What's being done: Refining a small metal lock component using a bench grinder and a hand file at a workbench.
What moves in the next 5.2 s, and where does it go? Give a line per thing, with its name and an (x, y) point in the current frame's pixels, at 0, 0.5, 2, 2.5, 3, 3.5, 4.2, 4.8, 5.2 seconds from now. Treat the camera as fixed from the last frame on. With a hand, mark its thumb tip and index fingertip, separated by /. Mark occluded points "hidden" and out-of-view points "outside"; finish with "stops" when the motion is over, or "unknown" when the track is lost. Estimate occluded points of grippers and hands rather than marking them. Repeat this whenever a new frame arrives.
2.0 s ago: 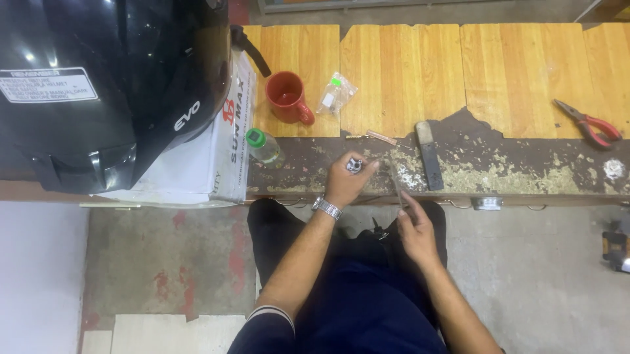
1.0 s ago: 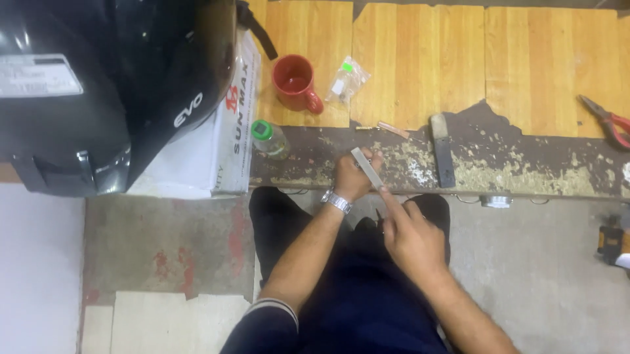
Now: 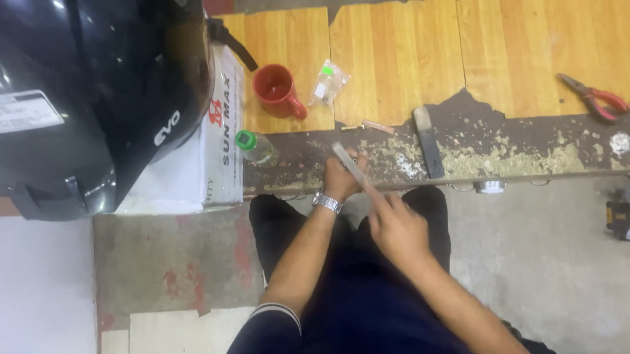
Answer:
flat hand file with black handle: (363, 181) (392, 178) (389, 177) (390, 181) (392, 181) (394, 177) (383, 143) (370, 145) (420, 140)
small metal lock cylinder: (349, 162) (349, 162) (343, 145) (339, 144) (352, 147) (360, 149) (373, 161) stops
left hand: (367, 158)/(362, 161) (364, 158)/(363, 167) (360, 146)/(359, 155) (360, 143)/(359, 153) (366, 144)/(365, 155) (369, 145)/(368, 156) (377, 164)/(376, 161) (379, 165)/(378, 161) (384, 160)/(376, 166)
right hand: (375, 206)/(365, 182) (396, 209)/(392, 184) (399, 194)/(391, 167) (403, 195)/(391, 172) (401, 198)/(394, 173) (400, 195)/(396, 171) (379, 167)/(387, 164) (385, 169)/(390, 160) (410, 166)/(409, 159)

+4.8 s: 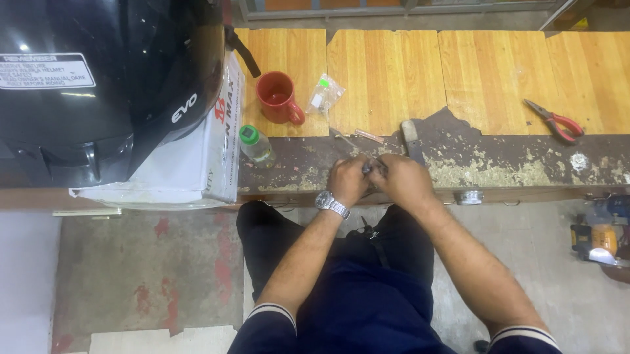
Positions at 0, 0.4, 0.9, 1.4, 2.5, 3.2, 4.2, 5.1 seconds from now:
flat hand file with black handle: (361, 151) (407, 147) (386, 156) (387, 163) (379, 184) (357, 178) (360, 191) (358, 170)
small metal lock cylinder: (367, 168) (366, 168) (367, 170) (366, 172) (350, 166) (341, 167) (346, 165) (342, 167)
left hand: (368, 171)/(368, 167) (374, 166)/(367, 172) (373, 166)/(366, 171) (373, 174)/(367, 172) (363, 164)/(358, 168) (356, 160)/(351, 168) (359, 161)/(355, 170) (355, 166)/(352, 171)
right hand: (375, 173)/(379, 166) (398, 170)/(397, 165) (374, 177)/(376, 172) (374, 179)/(373, 185) (385, 212)/(382, 179) (365, 207)/(357, 184) (369, 216)/(359, 192) (367, 196)/(359, 176)

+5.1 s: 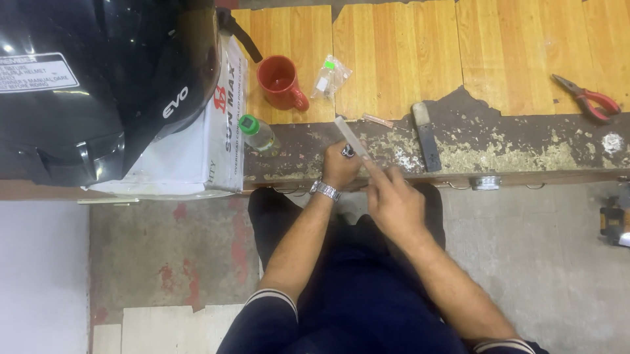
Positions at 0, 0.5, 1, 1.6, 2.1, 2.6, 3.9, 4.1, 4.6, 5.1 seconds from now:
flat hand file with black handle: (363, 154) (358, 154) (388, 130) (397, 148) (391, 147) (388, 150) (357, 161) (369, 180) (356, 157) (370, 163)
small metal lock cylinder: (348, 150) (347, 150) (348, 141) (341, 129) (338, 126) (347, 142) (345, 158) (342, 152) stops
left hand: (362, 149)/(359, 154) (362, 144)/(359, 151) (364, 139)/(360, 148) (359, 133)/(357, 140) (355, 130)/(355, 134) (361, 142)/(359, 150) (361, 146)/(358, 158) stops
right hand: (373, 181)/(364, 160) (365, 181)/(356, 159) (395, 157)/(389, 130) (404, 170)/(399, 145) (400, 170)/(394, 145) (396, 173)/(392, 150) (367, 189)/(361, 168) (376, 204)/(369, 182) (363, 185)/(359, 162) (377, 190)/(374, 168)

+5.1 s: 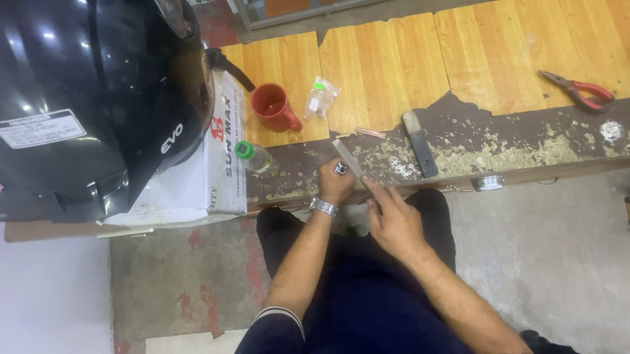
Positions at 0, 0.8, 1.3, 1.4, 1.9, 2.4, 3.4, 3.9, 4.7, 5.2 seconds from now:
flat hand file with black handle: (361, 176) (358, 192) (362, 178) (365, 175) (363, 179) (348, 169) (364, 181) (358, 173) (364, 184) (357, 189)
right hand: (371, 202)/(366, 181) (370, 215)/(357, 192) (377, 190)/(362, 173) (382, 188)/(364, 177) (375, 203)/(368, 185) (358, 191)/(350, 173) (370, 211)/(365, 184) (365, 200)/(360, 181) (373, 206)/(364, 187) (368, 209)/(358, 191)

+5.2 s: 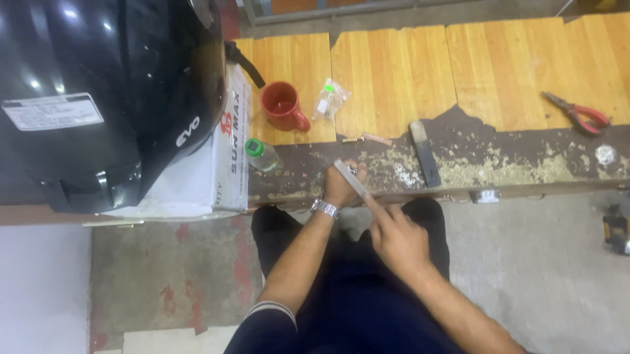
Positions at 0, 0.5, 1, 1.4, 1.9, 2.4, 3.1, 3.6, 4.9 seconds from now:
flat hand file with black handle: (365, 195) (353, 174) (361, 153) (384, 176) (379, 180) (379, 180) (375, 179) (365, 196) (358, 179)
small metal lock cylinder: (351, 170) (345, 175) (346, 171) (336, 156) (333, 149) (335, 149) (345, 169) stops
left hand: (362, 169)/(358, 177) (362, 169)/(358, 178) (360, 167)/(357, 172) (354, 157)/(352, 163) (352, 151)/(350, 155) (354, 150)/(350, 158) (360, 166)/(357, 174) (358, 162)/(353, 177) (357, 161)/(351, 178)
right hand: (374, 216)/(366, 197) (361, 200)/(353, 180) (371, 180)/(364, 160) (385, 190)/(383, 176) (382, 192)/(380, 180) (381, 192)/(379, 181) (383, 205)/(377, 182) (370, 221)/(365, 196) (366, 214)/(359, 183)

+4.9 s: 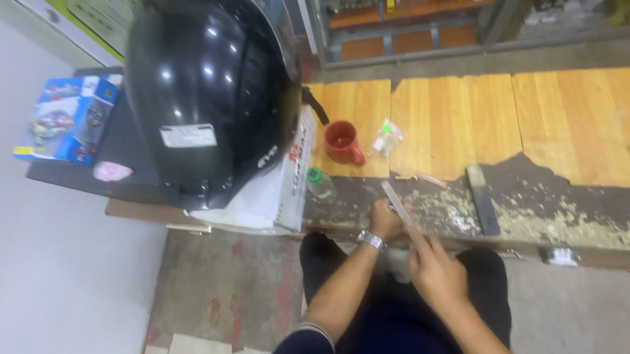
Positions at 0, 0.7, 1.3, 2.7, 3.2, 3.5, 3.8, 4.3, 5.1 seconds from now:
flat hand file with black handle: (407, 218) (430, 220) (403, 212) (429, 211) (439, 203) (435, 207) (449, 204) (464, 195) (563, 208)
small metal lock cylinder: (393, 207) (391, 207) (394, 210) (388, 200) (382, 184) (383, 184) (377, 196) (374, 224) (387, 248)
left hand: (408, 201)/(400, 217) (404, 201)/(400, 211) (408, 205)/(401, 217) (402, 198)/(400, 206) (399, 186)/(397, 193) (400, 186)/(396, 193) (398, 192)/(391, 195) (394, 217)/(391, 233) (381, 217)/(384, 240)
right hand: (412, 254)/(408, 222) (428, 247)/(431, 220) (412, 244)/(406, 220) (432, 231)/(430, 208) (437, 225)/(439, 205) (435, 224)/(435, 205) (440, 221)/(450, 201) (451, 219)/(463, 193) (503, 219)/(505, 210)

